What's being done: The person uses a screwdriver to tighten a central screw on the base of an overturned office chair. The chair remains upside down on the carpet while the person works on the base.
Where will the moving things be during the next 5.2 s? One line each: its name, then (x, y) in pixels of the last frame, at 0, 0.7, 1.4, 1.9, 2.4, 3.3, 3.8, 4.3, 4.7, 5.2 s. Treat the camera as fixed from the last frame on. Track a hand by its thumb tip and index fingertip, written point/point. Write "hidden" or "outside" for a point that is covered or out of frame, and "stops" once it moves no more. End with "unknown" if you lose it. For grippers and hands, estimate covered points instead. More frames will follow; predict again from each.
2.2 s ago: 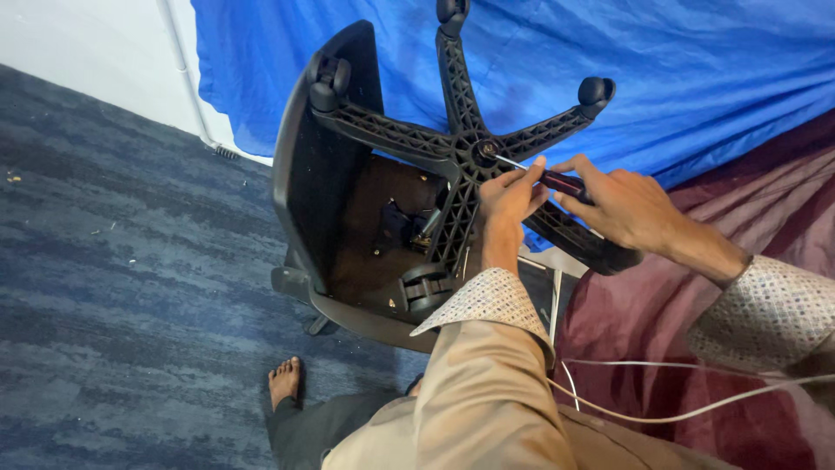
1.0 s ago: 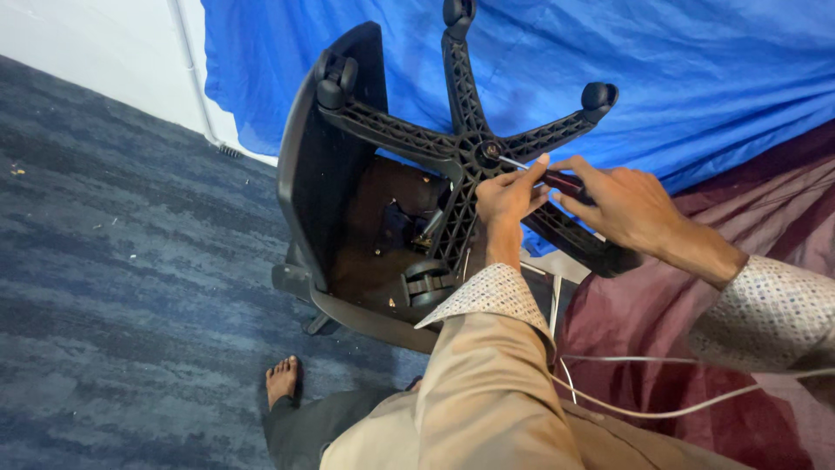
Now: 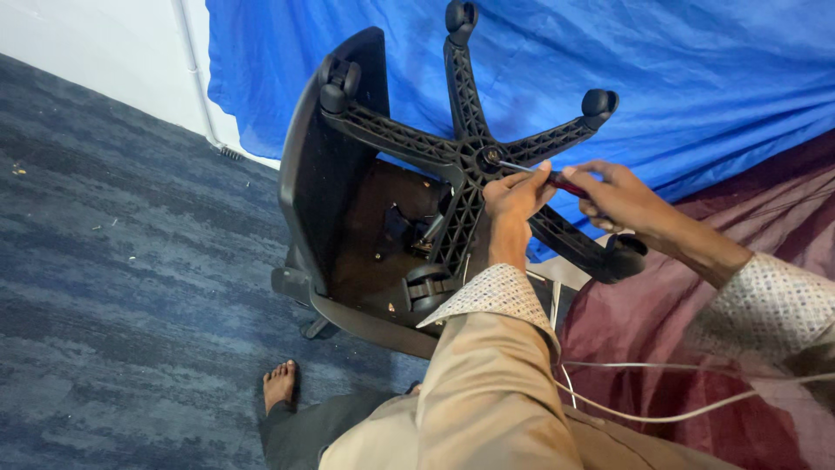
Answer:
left hand: (549, 161)/(546, 170) (545, 168)/(543, 170) (538, 167)/(540, 161) (538, 157)/(535, 169) (542, 161)/(538, 168) (534, 160)/(530, 170) (542, 161)/(539, 162) (546, 157)/(547, 161) (546, 160)/(543, 169) (553, 153)/(552, 155)
right hand: (565, 173)/(569, 183) (567, 167)/(574, 159) (568, 180)/(564, 179) (559, 197)/(562, 158) (557, 166)/(563, 178) (552, 200)/(556, 162) (561, 165)/(564, 157) (564, 161)/(574, 189) (558, 191)/(562, 162) (565, 153)/(575, 164)

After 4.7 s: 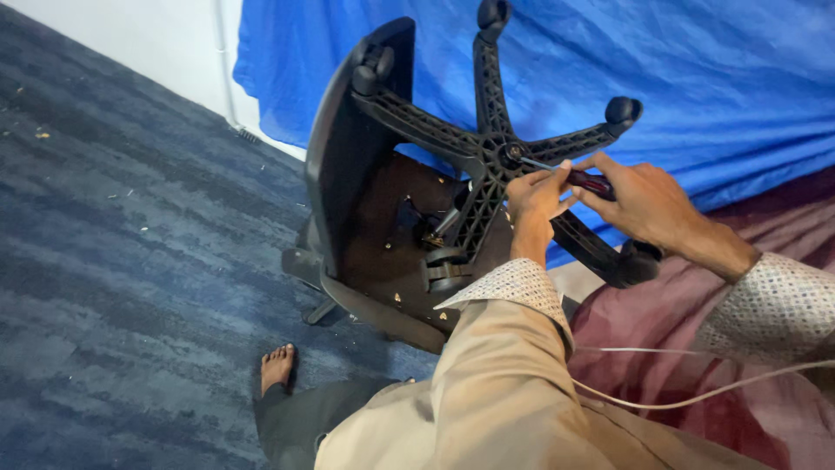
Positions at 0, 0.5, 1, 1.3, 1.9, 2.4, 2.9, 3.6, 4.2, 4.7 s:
right hand: (579, 196)/(584, 170) (589, 160)/(596, 173) (591, 166)/(590, 190) (580, 204)/(590, 171) (589, 204)/(597, 178) (593, 175)/(596, 204) (599, 178)/(586, 188) (595, 164)/(589, 178) (592, 174)/(588, 182) (579, 183)/(582, 167)

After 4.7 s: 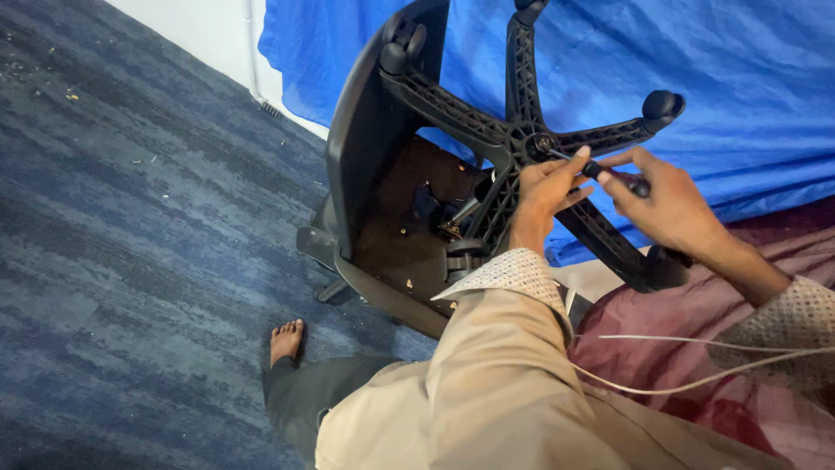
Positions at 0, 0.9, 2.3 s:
left hand: (588, 152)/(585, 167) (593, 169)/(592, 163) (598, 155)/(594, 160)
right hand: (606, 182)/(610, 166) (620, 168)/(612, 180) (624, 161)/(614, 179)

